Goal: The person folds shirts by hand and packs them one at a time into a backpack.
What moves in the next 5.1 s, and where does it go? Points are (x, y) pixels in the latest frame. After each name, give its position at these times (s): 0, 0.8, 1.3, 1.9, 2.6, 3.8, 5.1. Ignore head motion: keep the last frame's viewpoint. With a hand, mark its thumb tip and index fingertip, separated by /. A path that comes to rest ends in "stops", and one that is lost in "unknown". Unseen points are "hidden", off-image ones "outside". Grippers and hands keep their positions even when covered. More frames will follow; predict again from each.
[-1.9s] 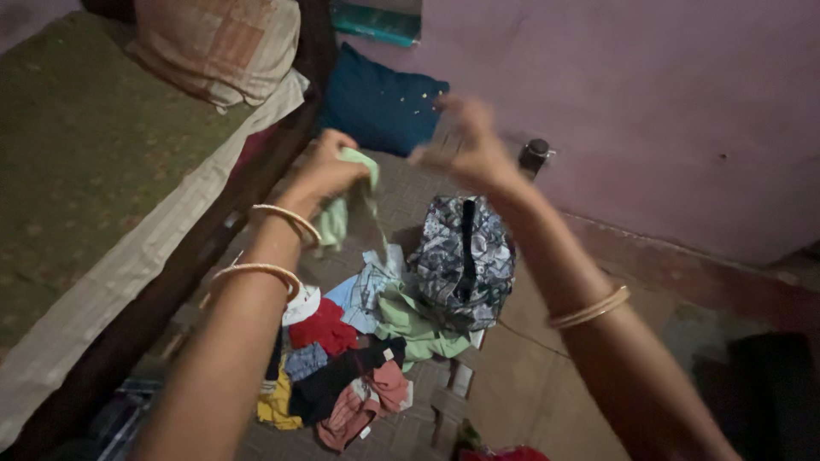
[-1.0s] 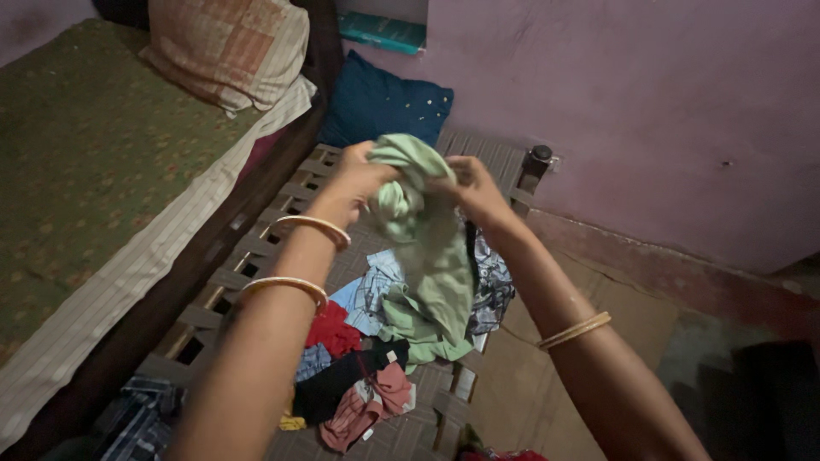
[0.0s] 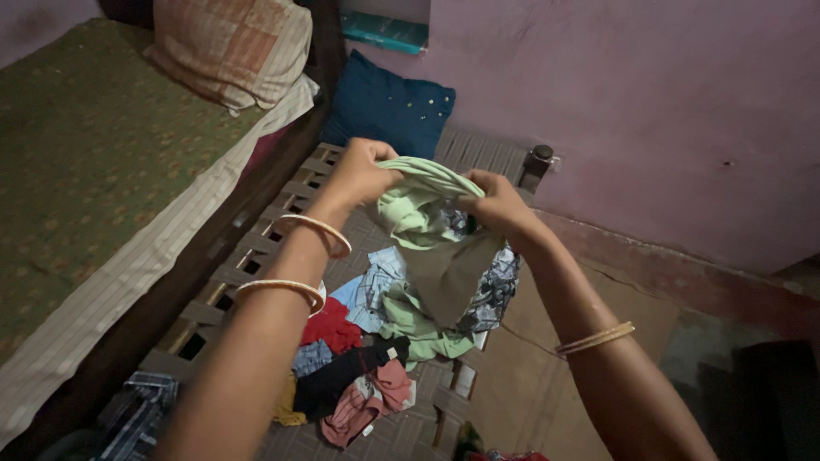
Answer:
light green printed T-shirt: (433, 230) (429, 243) (458, 183) (474, 198) (404, 216) (411, 236) (434, 232)
left hand: (404, 176)/(406, 176) (458, 196)/(457, 194) (507, 234)/(521, 234) (515, 236)/(530, 239) (350, 154)/(347, 160) (344, 157)/(326, 146) (383, 158)/(379, 135)
right hand: (456, 203)/(453, 195) (433, 207)/(421, 213) (440, 186)/(427, 185) (453, 187)/(460, 157) (438, 190)/(414, 172) (517, 86)/(513, 65) (454, 211)/(452, 198)

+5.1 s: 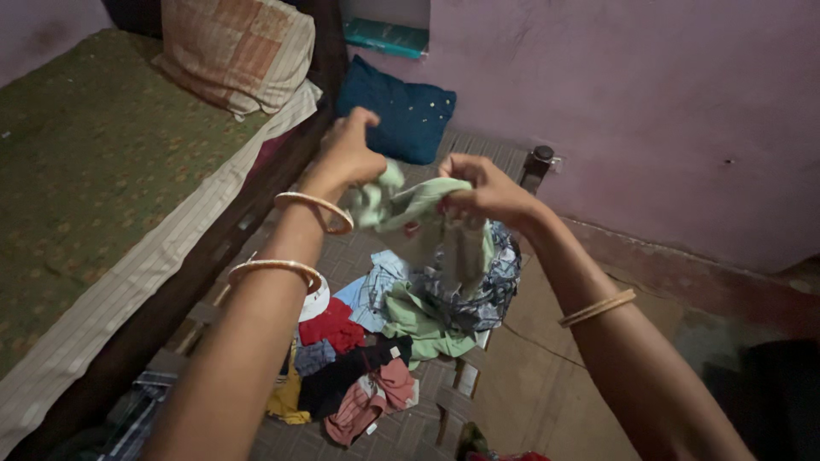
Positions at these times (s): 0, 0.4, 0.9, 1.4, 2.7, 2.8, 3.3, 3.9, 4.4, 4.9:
light green printed T-shirt: (429, 224) (456, 236) (418, 210) (420, 230) (425, 247) (425, 244) (437, 212) (459, 259) (433, 228) (436, 248)
left hand: (379, 153)/(375, 132) (415, 190)/(422, 186) (381, 136)/(376, 143) (366, 180)/(369, 170) (352, 207)/(357, 198) (356, 201)/(360, 194) (353, 158)/(353, 169) (360, 190)/(365, 194) (391, 172)/(385, 188) (422, 183)/(422, 177)
right hand: (448, 202)/(446, 190) (447, 181)/(444, 168) (487, 203)/(480, 184) (495, 207)/(501, 189) (505, 215)/(501, 203) (503, 217)/(497, 208) (507, 161)/(507, 165) (503, 174)/(505, 181) (480, 179)/(473, 184) (454, 204)/(427, 184)

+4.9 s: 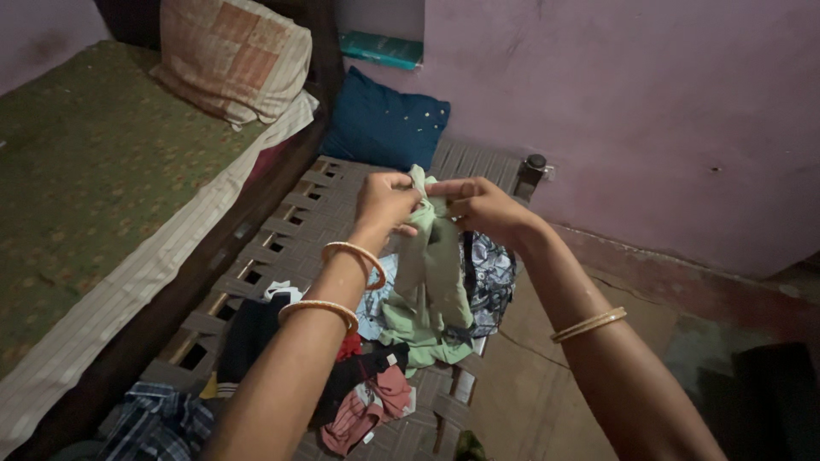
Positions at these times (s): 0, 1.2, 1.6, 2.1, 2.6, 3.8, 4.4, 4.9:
light green printed T-shirt: (433, 256) (428, 254) (407, 239) (406, 211) (408, 193) (423, 160) (449, 211) (465, 197)
left hand: (420, 192)/(419, 186) (436, 209)/(435, 184) (432, 188)/(422, 170) (429, 164)/(413, 135) (369, 163)/(374, 142) (408, 179)/(407, 111) (408, 212)/(447, 156) (436, 176)/(475, 122)
right hand: (451, 213)/(424, 193) (463, 210)/(455, 188) (454, 225)/(465, 221) (450, 232)/(461, 231) (521, 175)/(516, 186) (440, 218)/(438, 210) (468, 192)/(474, 156) (463, 207)/(460, 170)

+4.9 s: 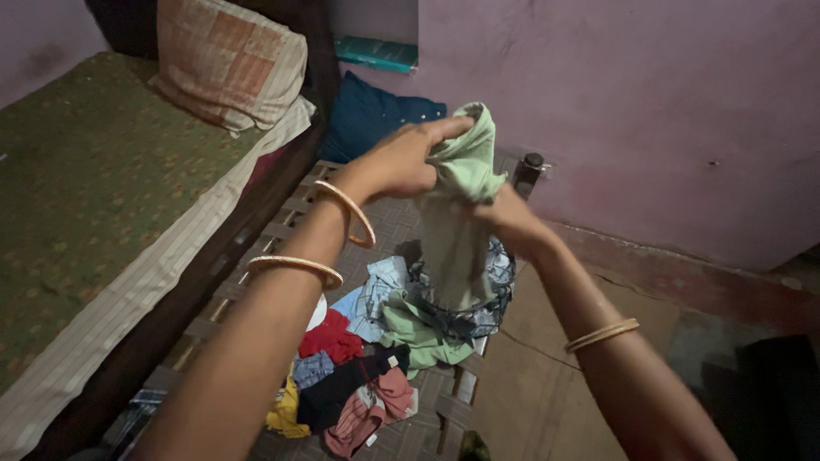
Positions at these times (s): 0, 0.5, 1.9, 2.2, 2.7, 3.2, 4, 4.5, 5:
light green printed T-shirt: (461, 199) (452, 218) (476, 187) (455, 200) (459, 205) (459, 231) (470, 232) (471, 228) (480, 236)
grey patterned backpack: (471, 295) (471, 295) (471, 295) (471, 295) (471, 295) (471, 295) (457, 263) (449, 233) (461, 231)
left hand: (431, 178)/(468, 123) (420, 154)/(461, 115) (440, 226)/(457, 153) (433, 214)/(459, 170) (432, 210)/(439, 183) (428, 223)/(436, 212) (441, 261)/(440, 258) (462, 274)/(450, 249) (455, 268)/(451, 258)
right hand: (460, 208)/(456, 171) (473, 228)/(456, 234) (485, 201)/(463, 177) (468, 200)/(449, 192) (471, 208)/(452, 194) (466, 230)/(453, 217) (478, 245)/(475, 237) (477, 248)/(476, 235) (492, 250)/(486, 247)

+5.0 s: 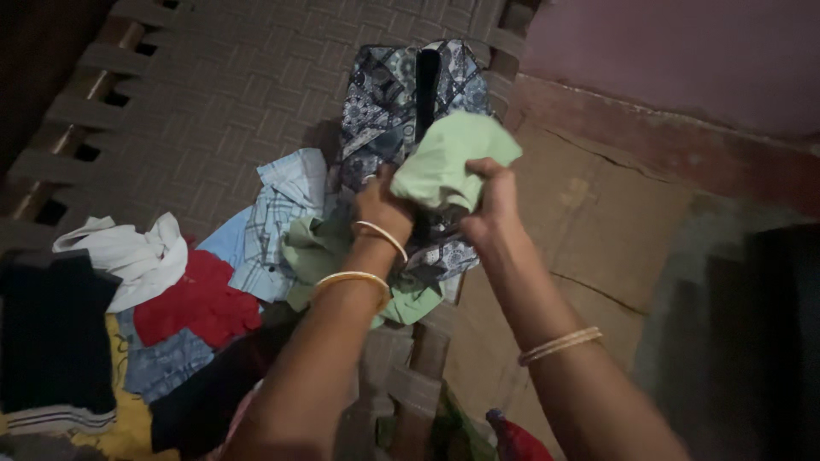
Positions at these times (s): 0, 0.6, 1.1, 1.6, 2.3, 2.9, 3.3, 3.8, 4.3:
light green printed T-shirt: (452, 160) (416, 179) (394, 195) (411, 188) (382, 198) stops
green collared shirt: (327, 256) (327, 256) (327, 256) (327, 256) (352, 274) (328, 265) (316, 222) (345, 177) (327, 177)
grey patterned backpack: (410, 141) (422, 151) (419, 149) (390, 148) (386, 157) stops
left hand: (412, 189)/(406, 172) (394, 194)/(376, 152) (399, 200)/(377, 152) (400, 201)/(383, 152) (311, 236)/(298, 231) (338, 150)/(340, 141) (305, 23)/(310, 46) (369, 101)/(300, 38) (349, 72)/(346, 47)
right hand: (473, 162)/(462, 154) (429, 181)/(427, 177) (429, 205)/(456, 156) (438, 230)/(445, 226) (412, 145)/(406, 143) (392, 230)/(367, 185) (370, 202)/(363, 186) (396, 69)/(377, 76) (386, 41)/(373, 6)

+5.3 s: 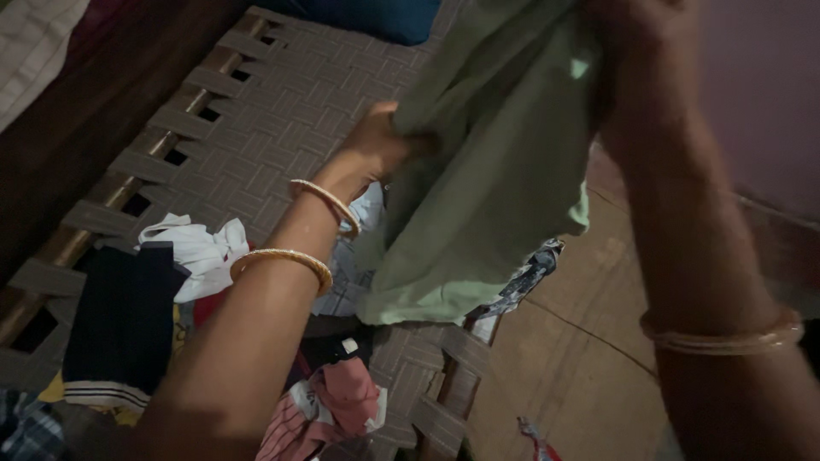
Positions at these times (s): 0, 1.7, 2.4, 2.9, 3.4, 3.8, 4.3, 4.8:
green collared shirt: (493, 173) (567, 141) (489, 203) (489, 207) (495, 228) (481, 224) (468, 211) (497, 189)
left hand: (433, 146)/(429, 127) outside (432, 81)/(430, 97) (431, 97)/(424, 80) (460, 115)/(452, 91) (452, 136)/(454, 114) (421, 114)/(419, 107) (422, 74)/(426, 56)
right hand: (589, 25)/(563, 5) outside (563, 111)/(559, 110) (541, 116)/(544, 111) (498, 147)/(511, 113) (494, 167)/(513, 143) (506, 189)/(527, 163) (541, 105)/(508, 118)

